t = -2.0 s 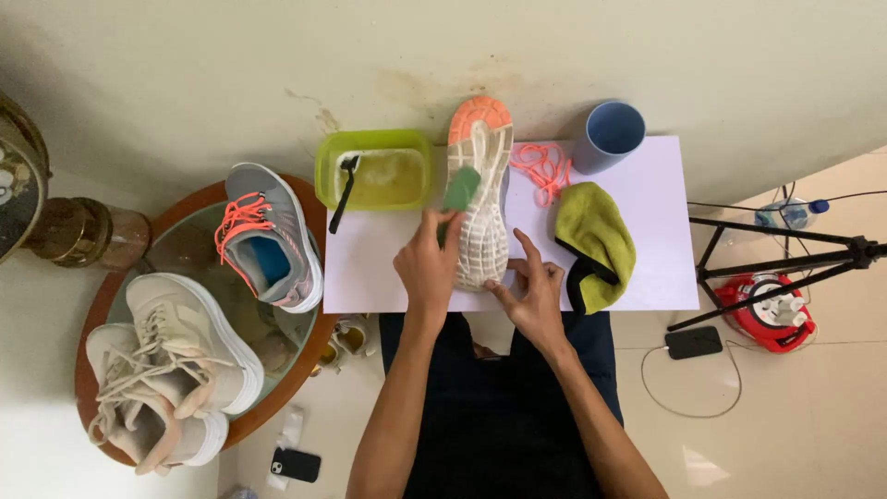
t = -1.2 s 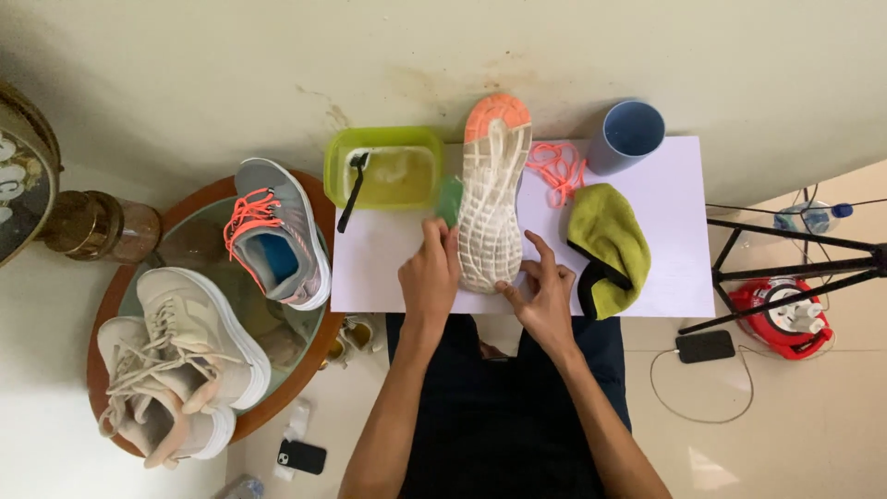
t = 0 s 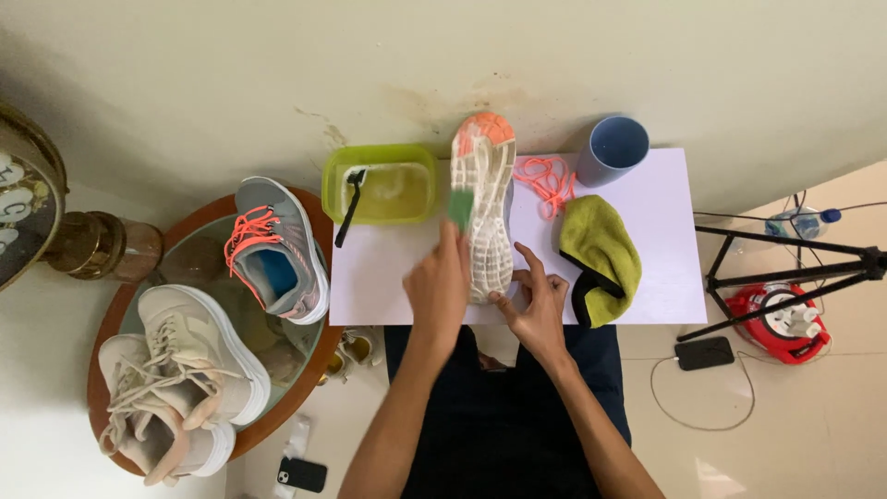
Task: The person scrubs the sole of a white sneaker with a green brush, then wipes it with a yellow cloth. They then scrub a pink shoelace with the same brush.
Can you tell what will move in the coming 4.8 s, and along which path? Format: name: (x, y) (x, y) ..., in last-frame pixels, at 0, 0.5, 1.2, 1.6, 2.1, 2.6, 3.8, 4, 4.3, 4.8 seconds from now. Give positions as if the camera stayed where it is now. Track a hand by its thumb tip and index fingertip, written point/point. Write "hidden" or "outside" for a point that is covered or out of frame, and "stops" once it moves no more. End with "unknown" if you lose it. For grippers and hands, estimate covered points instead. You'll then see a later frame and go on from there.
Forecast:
green scrub brush: (460, 209) (488, 210) (503, 207) (485, 122) (507, 148) (504, 194) (485, 248) (500, 197) (484, 303) (457, 212)
left hand: (467, 239)/(459, 244) (497, 237)/(482, 244) (507, 237)/(495, 234) (496, 152)/(481, 154) (514, 176)/(499, 177) (509, 222)/(492, 215) (494, 275)/(480, 285) (509, 225)/(498, 235) (493, 326)/(485, 338) (467, 238)/(458, 253)

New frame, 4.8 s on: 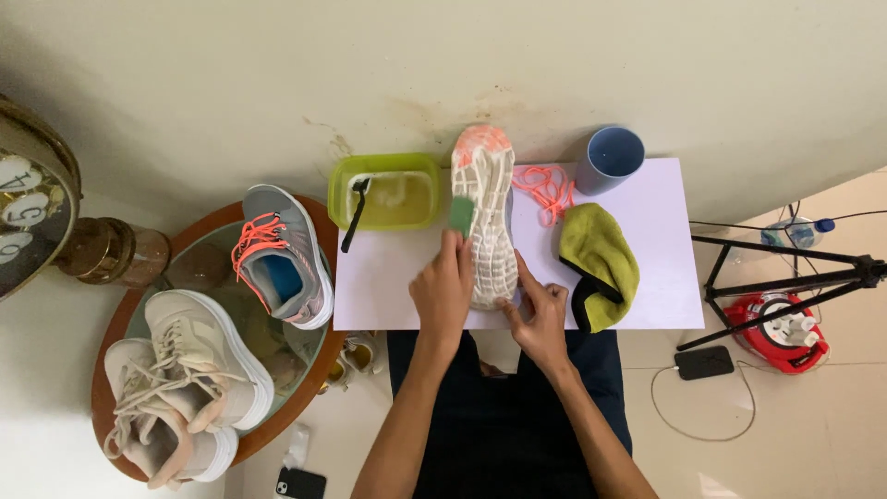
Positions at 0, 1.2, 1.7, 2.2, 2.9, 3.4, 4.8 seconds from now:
green scrub brush: (460, 218) (471, 311) (470, 299) (479, 302) (495, 314) (488, 307) (490, 259)
left hand: (470, 243)/(461, 257) (451, 313)/(448, 314) (450, 304)/(447, 311) (461, 308)/(456, 315) (477, 323)/(469, 327) (470, 317)/(462, 318) (483, 278)/(464, 291)
right hand: (498, 302)/(514, 254) (508, 294)/(517, 253) (508, 292)/(513, 252) (509, 289)/(512, 252) (518, 282)/(518, 252) (514, 284)/(514, 255) (502, 301)/(515, 257)

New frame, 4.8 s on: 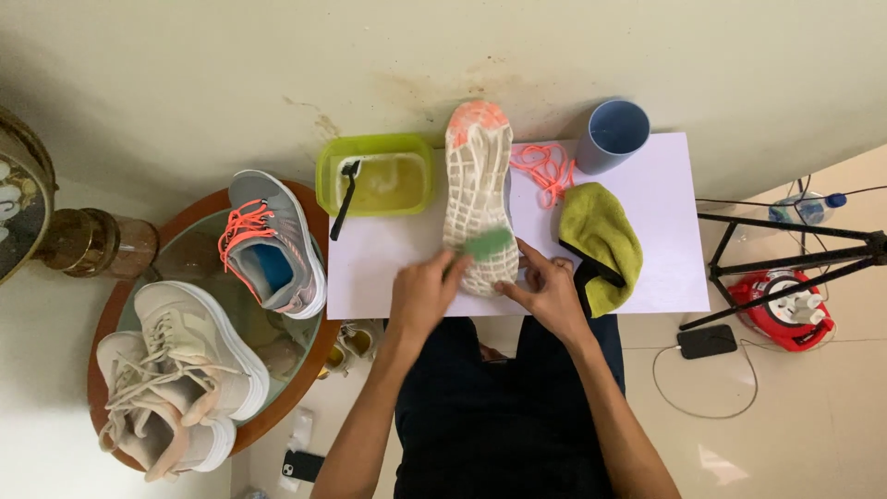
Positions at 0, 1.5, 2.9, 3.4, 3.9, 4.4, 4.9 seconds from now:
green scrub brush: (485, 245) (466, 269) (455, 146) (464, 268) (464, 259) (465, 246) (465, 238)
left hand: (478, 265)/(459, 278) (460, 287)/(460, 319) (453, 171)/(453, 202) (464, 293)/(463, 317) (462, 283)/(465, 308) (455, 265)/(464, 298) (454, 258)/(465, 289)

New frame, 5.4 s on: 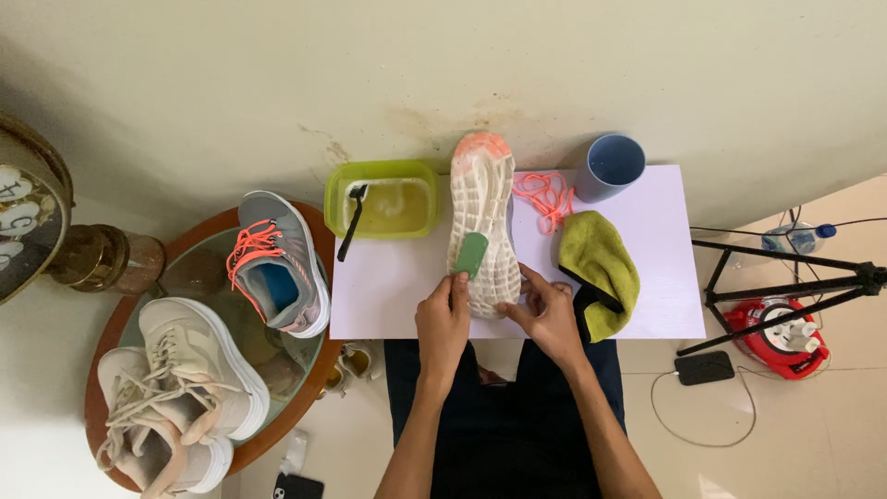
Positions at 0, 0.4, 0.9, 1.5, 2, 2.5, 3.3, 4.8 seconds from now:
green scrub brush: (470, 256) (477, 230) (481, 239) (490, 203) (473, 268) (462, 221) (465, 233) (467, 232)
left hand: (460, 273)/(470, 302) (469, 249)/(472, 280) (475, 260)/(476, 277) (485, 226)/(486, 245) (466, 289)/(471, 310) (452, 242)/(465, 270) (456, 250)/(468, 280) (455, 249)/(468, 280)
right hand: (500, 307)/(516, 264) (499, 306)/(513, 264) (501, 308)/(514, 264) (501, 308)/(513, 267) (502, 308)/(513, 265) (493, 289)/(497, 234) (507, 266)/(494, 244) (513, 248)/(498, 222)

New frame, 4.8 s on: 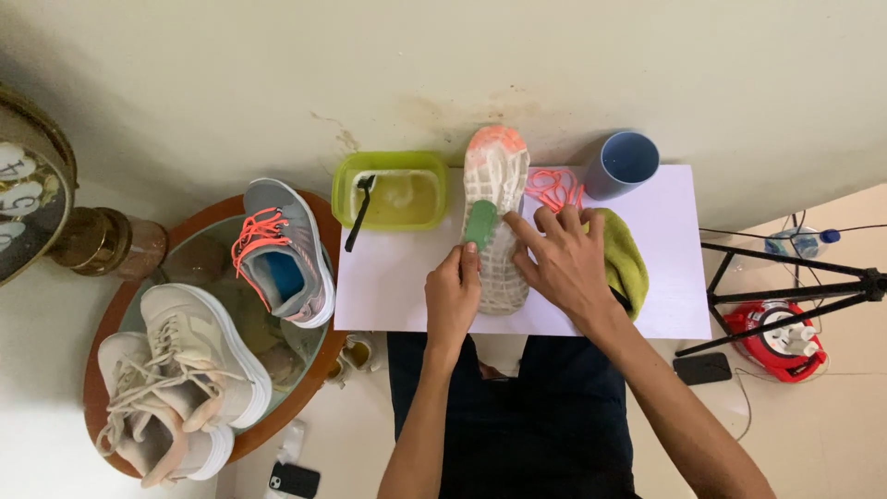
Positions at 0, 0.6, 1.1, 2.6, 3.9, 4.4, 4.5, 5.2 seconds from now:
green scrub brush: (480, 226) (479, 227) (477, 225) (489, 244) (517, 151) (488, 302) (491, 280) (481, 291)
left hand: (467, 243)/(478, 274) (466, 243)/(478, 275) (466, 242)/(477, 275) (477, 260)/(486, 292) (504, 170)/(503, 199) (479, 323)/(474, 343) (481, 293)/(471, 309) (467, 300)/(451, 334)
right hand: (526, 243)/(511, 217) (525, 243)/(509, 216) (540, 256)/(534, 228) (525, 285)/(530, 254) (516, 287)/(529, 252) stops

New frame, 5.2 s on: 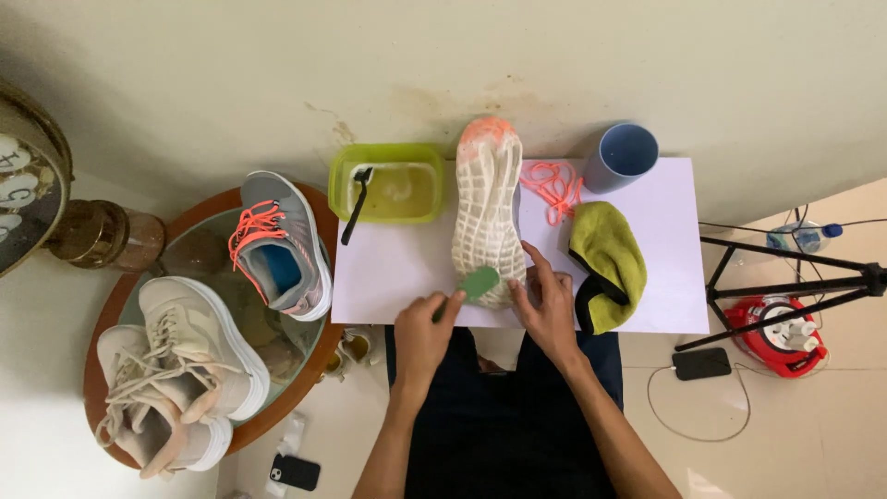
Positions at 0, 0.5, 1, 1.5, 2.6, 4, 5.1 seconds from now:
green scrub brush: (477, 284) (489, 278) (495, 281) (506, 276) (482, 230) (473, 253) (480, 233)
left hand: (463, 293)/(447, 327) (474, 285)/(457, 317) (483, 282)/(468, 319) (493, 279)/(475, 320) (473, 245)/(456, 283) (460, 269)/(460, 296) (463, 259)/(469, 259)

